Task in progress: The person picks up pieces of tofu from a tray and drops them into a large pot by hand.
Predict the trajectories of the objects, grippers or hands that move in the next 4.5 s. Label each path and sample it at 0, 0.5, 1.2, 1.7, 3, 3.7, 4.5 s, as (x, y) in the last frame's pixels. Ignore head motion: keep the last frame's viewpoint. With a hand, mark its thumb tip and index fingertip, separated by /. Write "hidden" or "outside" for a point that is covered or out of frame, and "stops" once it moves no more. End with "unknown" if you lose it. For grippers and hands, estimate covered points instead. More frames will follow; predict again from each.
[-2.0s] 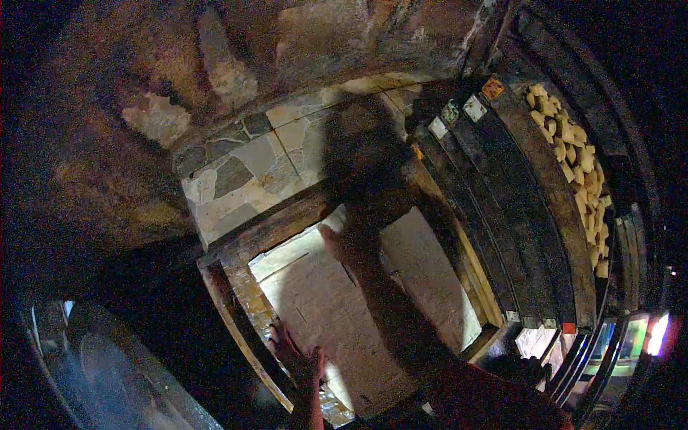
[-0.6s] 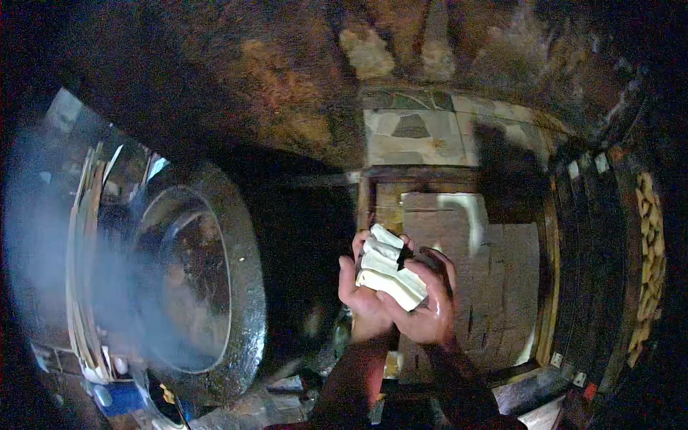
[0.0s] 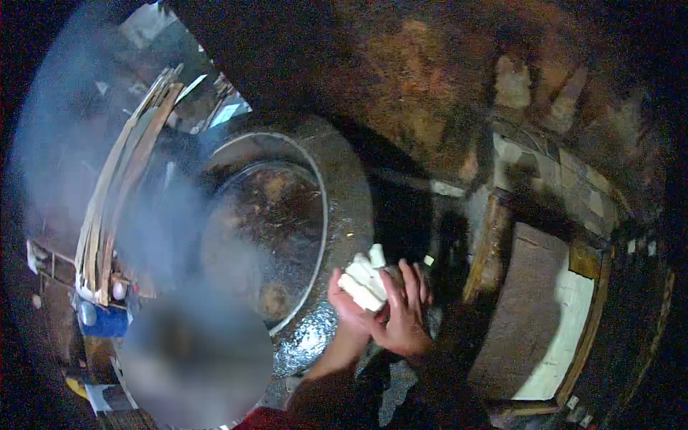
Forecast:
handful of white tofu pieces: hidden hidden (530, 241) (538, 242) (531, 258) (480, 306) (481, 306)
left hand: (332, 269)/(362, 258) (298, 278)/(293, 281) (506, 308)/(498, 279) (508, 321)/(505, 278) (516, 275)/(508, 260) (484, 285)/(504, 282) (484, 286)/(505, 282)
right hand: (365, 314)/(389, 271) (445, 323)/(469, 306) (554, 243)/(569, 241) (555, 235)/(567, 236) (544, 251)/(544, 239) (519, 232)/(522, 220) (518, 255)/(521, 236)

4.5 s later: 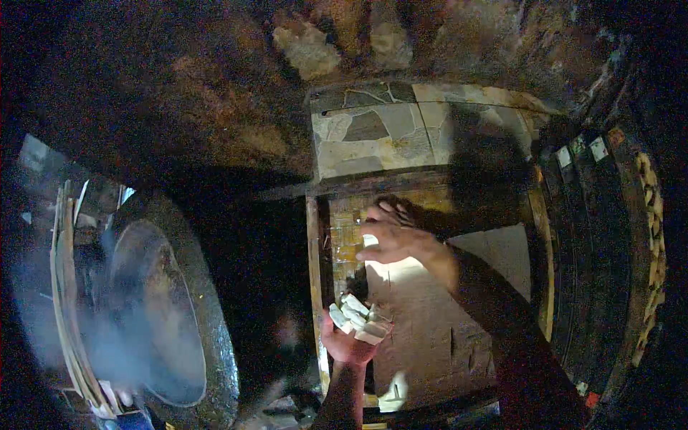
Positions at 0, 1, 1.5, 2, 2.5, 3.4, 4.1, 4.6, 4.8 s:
handful of white tofu pieces: (358, 319) (354, 302) (363, 297) (358, 305) (364, 300) (357, 323) (370, 334) (359, 337) (353, 334)
left hand: (323, 313)/(351, 298) (357, 284)/(355, 279) (312, 307)/(342, 279) (314, 311)/(341, 287) (339, 299)/(370, 286) (325, 326)/(355, 312) (346, 344)/(386, 321) (333, 332)/(367, 318) (327, 334)/(362, 321)
right hand: (363, 256)/(362, 229) (358, 287)/(359, 259) (402, 241)/(403, 226) (395, 264)/(397, 239) (369, 339)/(373, 319) (400, 329)/(413, 306) (520, 225)/(531, 213) (515, 227)/(526, 217) (495, 232)/(511, 224)

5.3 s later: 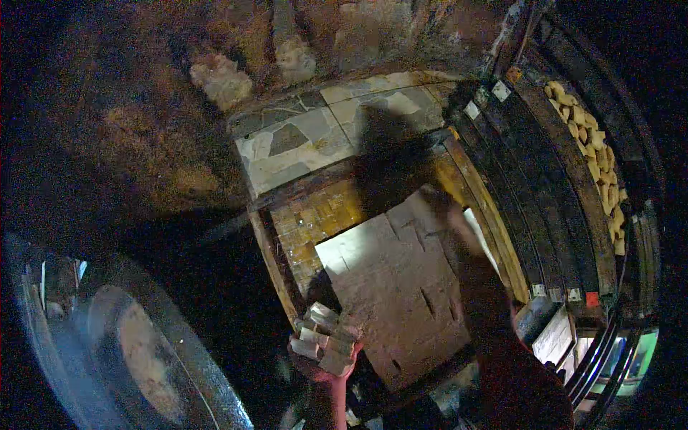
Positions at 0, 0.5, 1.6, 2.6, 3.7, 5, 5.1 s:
handful of white tofu pieces: (326, 338) (229, 372) hidden (364, 302) (321, 334) (238, 385) (225, 395)
handful of white tofu pieces: hidden hidden hidden hidden (359, 245) (347, 254) (343, 255)
left hand: (294, 342)/(325, 320) (202, 372)/(206, 351) (316, 285)/(306, 272) (344, 292)/(346, 279) (289, 328)/(314, 315) (206, 387)/(226, 362) (193, 397)/(213, 376)
right hand: (426, 201)/(429, 187) (402, 214)/(418, 193) (384, 230)/(387, 199) (380, 250)/(392, 222) (367, 228)/(385, 211) (350, 243)/(364, 222) (348, 243)/(364, 221)

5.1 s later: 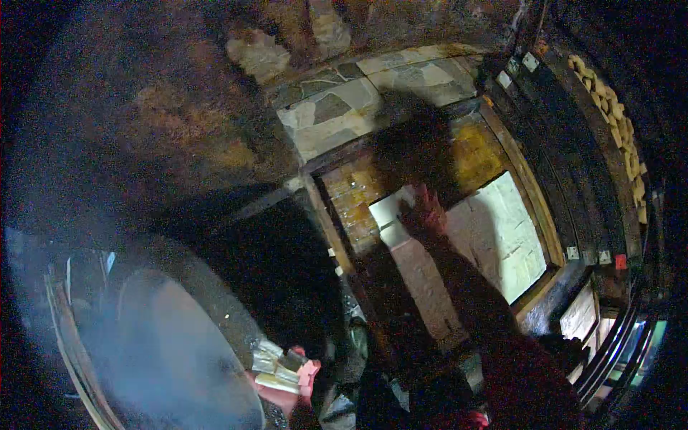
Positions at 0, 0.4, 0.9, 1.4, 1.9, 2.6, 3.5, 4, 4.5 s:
handful of white tofu pieces: (396, 215) (430, 195) (443, 234) (407, 272) (411, 261) (380, 279) (385, 286) (390, 272) (383, 306)
left hand: (243, 373)/(266, 348) (214, 387)/(220, 356) (319, 366)/(302, 330) (377, 274)/(396, 257) (384, 270)/(395, 255) (361, 290)/(373, 271) (359, 297)/(372, 273) (361, 288)/(372, 260) (366, 302)/(385, 275)
right hand: (400, 203)/(415, 181) (430, 188)/(435, 177) (437, 248)/(436, 215) (406, 222)/(417, 191) (416, 250)/(405, 235) (412, 267)/(400, 249) (388, 231)/(382, 211) (414, 264)/(409, 238) (385, 320)/(386, 290)

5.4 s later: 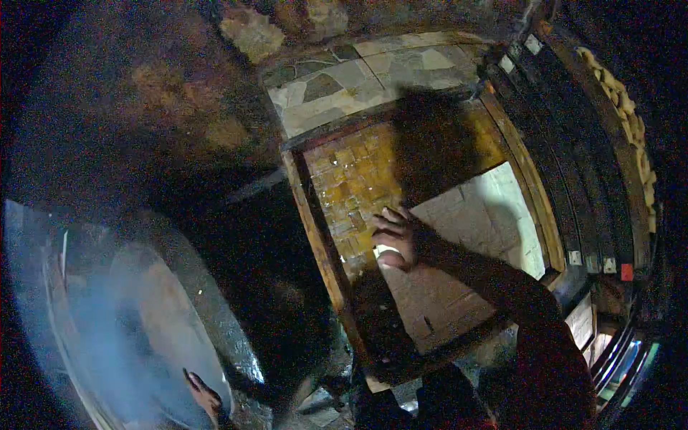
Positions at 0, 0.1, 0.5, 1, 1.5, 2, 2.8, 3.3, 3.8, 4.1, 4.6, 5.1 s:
handful of white tofu pieces: (387, 249) (390, 259) (402, 276) (399, 284) (405, 291) (400, 345) (378, 385) (384, 389) (391, 391) (407, 371) (445, 339) (439, 362)
left hand: (196, 382)/(188, 376) (203, 392)/(191, 382) (401, 345)/(373, 323) (393, 319)/(387, 306) (381, 322)/(381, 309) (363, 353)/(386, 326) (335, 383)/(359, 372) (340, 390)/(366, 376) (345, 394)/(375, 377) (369, 367)/(394, 349) (396, 343)/(419, 304) (358, 337)/(390, 314)
right hand: (381, 260)/(378, 235) (388, 275)/(380, 253) (396, 286)/(379, 261) (399, 296)/(383, 270) (408, 302)/(387, 278) (410, 317)/(389, 298) (411, 322)/(398, 308) (423, 334)/(413, 321) (412, 321)/(403, 309) (434, 260)/(417, 275) (456, 305)/(496, 271) (453, 401)/(505, 353)

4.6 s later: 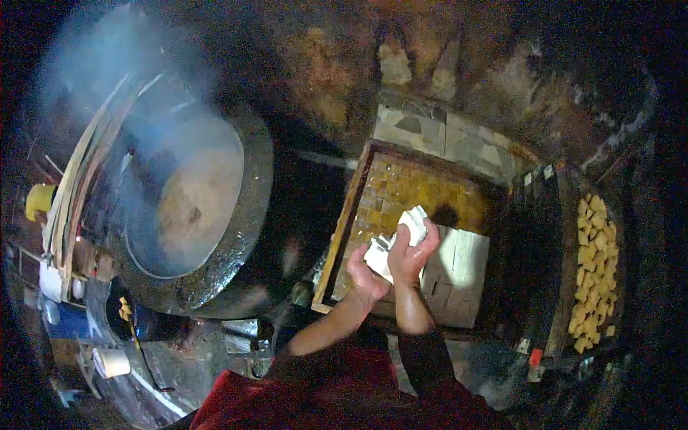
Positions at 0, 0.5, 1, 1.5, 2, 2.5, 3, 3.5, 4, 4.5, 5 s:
handful of white tofu pieces: (387, 253) (382, 235) (331, 217) (207, 218) (212, 229) hidden hidden hidden hidden hidden hidden
handful of white tofu pieces: hidden hidden hidden hidden hidden (376, 304) (376, 304) (371, 307) (378, 311) (391, 313) (383, 300)
left hand: (364, 243)/(386, 235) (355, 217)/(376, 210) (319, 206)/(339, 201) (192, 217)/(201, 201) (198, 214)/(198, 219) (233, 373)/(222, 363) (274, 408)/(281, 404) (248, 395)/(247, 388) (288, 380)/(285, 373) (311, 373)/(307, 367) (359, 318)/(355, 309)
right hand: (402, 228)/(425, 220) (381, 240)/(410, 224) (318, 225)/(329, 203) (212, 222)/(216, 199) (368, 257)/(375, 246) (362, 288)/(362, 274) (365, 310)/(356, 302) (369, 312)/(360, 309) (370, 315)/(366, 308) (390, 315)/(377, 312) (385, 307)/(374, 298)

